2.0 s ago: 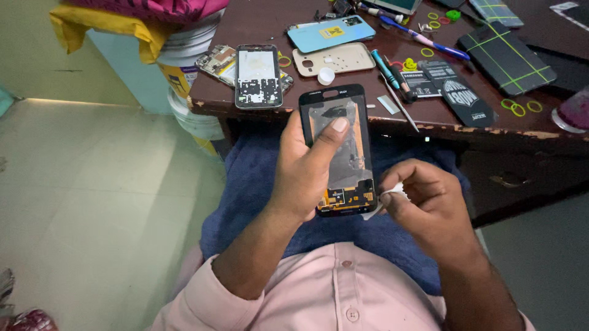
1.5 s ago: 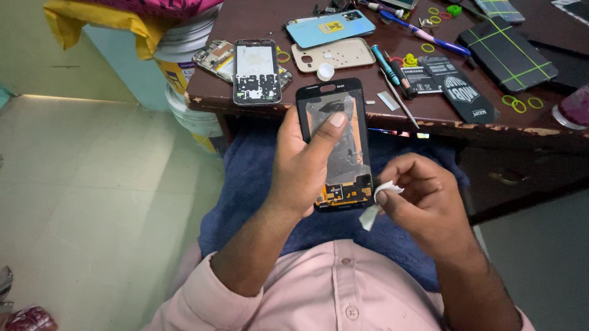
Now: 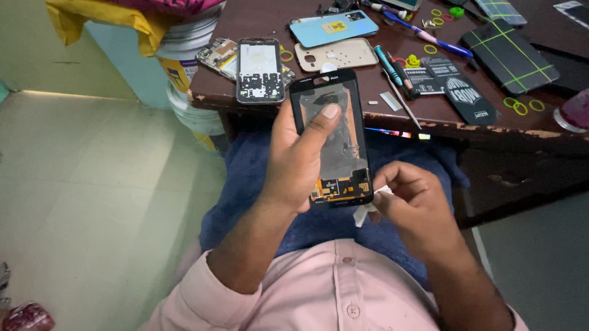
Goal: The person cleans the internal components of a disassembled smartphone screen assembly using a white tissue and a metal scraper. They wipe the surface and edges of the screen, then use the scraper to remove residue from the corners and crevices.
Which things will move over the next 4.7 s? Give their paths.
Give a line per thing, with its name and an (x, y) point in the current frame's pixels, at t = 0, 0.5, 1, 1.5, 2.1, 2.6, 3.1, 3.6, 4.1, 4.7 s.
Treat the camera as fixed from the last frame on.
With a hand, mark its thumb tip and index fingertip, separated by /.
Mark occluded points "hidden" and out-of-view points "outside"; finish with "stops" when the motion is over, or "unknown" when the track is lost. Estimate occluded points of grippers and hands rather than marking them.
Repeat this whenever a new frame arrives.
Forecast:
black smartphone screen assembly: (332, 138) (332, 138) (344, 146) (353, 154) (353, 156) (333, 141) (332, 141) (342, 147) stops
white tissue: (370, 205) (369, 203) (373, 211) (383, 209) (384, 208) (380, 209) (374, 204) (379, 207) (388, 184) (381, 212)
left hand: (329, 109)/(333, 94) (331, 109)/(333, 93) (350, 121)/(351, 111) (361, 130)/(361, 116) (362, 129)/(363, 113) (330, 113)/(331, 100) (329, 112)/(330, 99) (342, 117)/(343, 107) (346, 122)/(347, 109) (346, 121)/(348, 108)
right hand: (375, 197)/(374, 192) (379, 202)/(375, 176) (380, 203)/(374, 186) (385, 195)/(381, 190) (387, 193)/(382, 191) (380, 195)/(376, 176) (380, 188)/(378, 177) (385, 180)/(385, 175) (395, 166)/(391, 156) (386, 180)/(370, 182)

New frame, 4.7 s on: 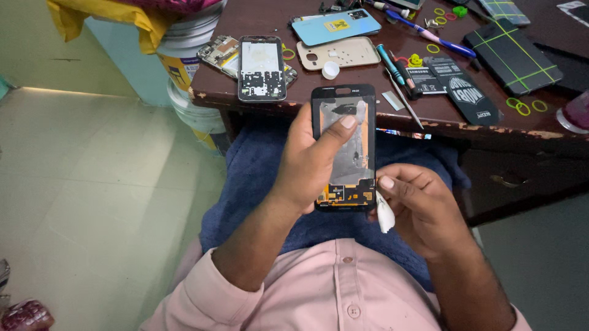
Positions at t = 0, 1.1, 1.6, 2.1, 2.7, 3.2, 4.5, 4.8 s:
black smartphone screen assembly: (344, 147) (350, 151) (371, 167) (323, 136) (343, 139) (361, 155) (381, 181) (381, 182)
white tissue: (384, 211) (383, 208) (423, 176) (454, 113) (451, 76) stops
flat metal scraper blade: (393, 100) (393, 100) (393, 100) (393, 100) (419, 114) (464, 88) (451, 148) (449, 150)
left hand: (350, 119)/(351, 106) (317, 102)/(376, 113) (348, 127)/(390, 122) (320, 105)/(331, 96) (338, 103)/(355, 99) (371, 140)/(381, 116) (386, 156)/(413, 138) (384, 157)/(410, 144)
right hand: (389, 179)/(372, 181) (387, 180)/(372, 181) (415, 167)/(415, 152) (456, 101)/(456, 91) (416, 132)/(425, 122) (464, 101)/(472, 90) (447, 157)/(441, 154) (442, 158)/(440, 155)

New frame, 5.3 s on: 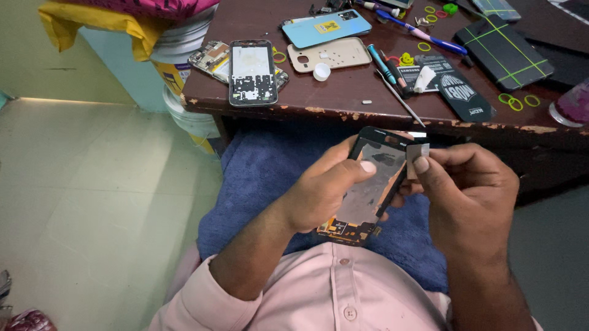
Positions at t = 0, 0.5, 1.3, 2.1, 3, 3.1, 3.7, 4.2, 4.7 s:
flat metal scraper blade: (416, 160) (418, 165) (415, 170) (431, 163) (415, 164) stops
left hand: (369, 166)/(394, 150) (362, 170)/(394, 145) stops
right hand: (423, 162)/(422, 160) (425, 164)/(427, 168) (423, 167)/(424, 168) (440, 164)/(439, 167) (422, 164)/(422, 165) (422, 164)/(421, 163) (425, 165)/(422, 164) (423, 166)/(422, 167) (421, 164)/(421, 169)

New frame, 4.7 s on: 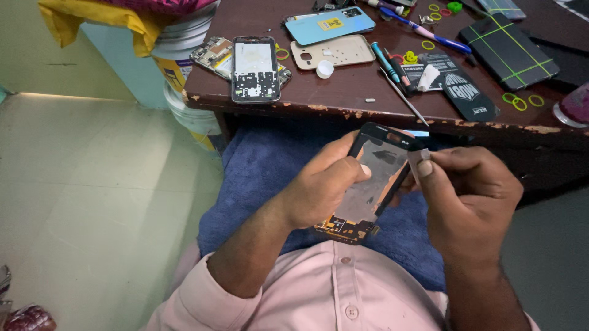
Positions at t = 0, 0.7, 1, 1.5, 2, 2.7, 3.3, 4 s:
flat metal scraper blade: (417, 165) (409, 165) (415, 165) (413, 165) (412, 166) (412, 167) (403, 167) (407, 168)
right hand: (425, 163)/(425, 168) (418, 162)/(419, 165) (421, 162)/(423, 167) (420, 163)/(421, 167) (420, 164)/(423, 167) (418, 166)/(420, 166) (409, 166)/(409, 166) (414, 167)/(415, 170)

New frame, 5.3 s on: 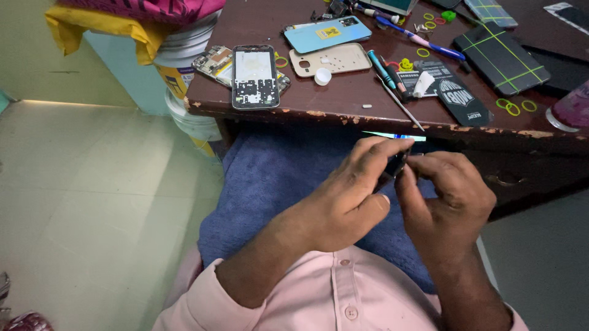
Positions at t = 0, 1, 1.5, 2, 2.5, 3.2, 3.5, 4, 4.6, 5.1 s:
black smartphone screen assembly: (385, 179) (360, 172) (379, 177) (376, 173) (376, 172) (383, 174) (379, 172) (377, 174) (379, 189) (381, 189)
flat metal scraper blade: hidden (428, 191) hidden hidden hidden (419, 182) (422, 164) (398, 174) hidden hidden
left hand: (381, 199)/(406, 139) (356, 165)/(380, 116) (371, 187)/(404, 137) (372, 181)/(397, 129) (370, 185)/(394, 138) (374, 183)/(401, 141) (371, 180)/(397, 137) (369, 181)/(402, 139) (375, 184)/(410, 156) (375, 186)/(411, 158)
right hand: (405, 166)/(410, 159) (411, 184)/(415, 181) (406, 163)/(414, 152) (393, 161)/(396, 153) (391, 164)/(397, 157) (394, 165)/(413, 168) (412, 164)/(422, 155) (403, 166)/(389, 155) (406, 172)/(391, 164) (409, 171)/(393, 165)

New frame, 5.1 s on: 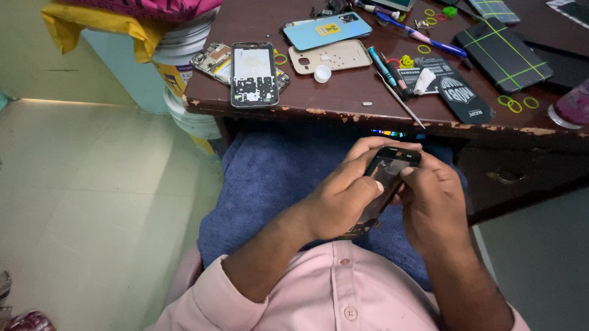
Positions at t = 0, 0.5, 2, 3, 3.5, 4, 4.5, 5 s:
black smartphone screen assembly: (381, 188) (380, 188) (371, 177) (348, 164) (351, 169) (367, 180) (386, 178) (369, 178)
left hand: (375, 185)/(411, 157) (374, 184)/(411, 155) (364, 174)/(395, 134) (339, 149)/(362, 112) (338, 146)/(369, 134) (362, 165)/(397, 131) (376, 186)/(413, 146) (365, 174)/(393, 131)
right hand: (409, 170)/(393, 163) (403, 170)/(392, 164) (392, 162)/(402, 151) (392, 190)/(401, 184) (428, 154)/(422, 165) (404, 169)/(402, 158) (401, 175)/(394, 168) (398, 165)/(401, 158)

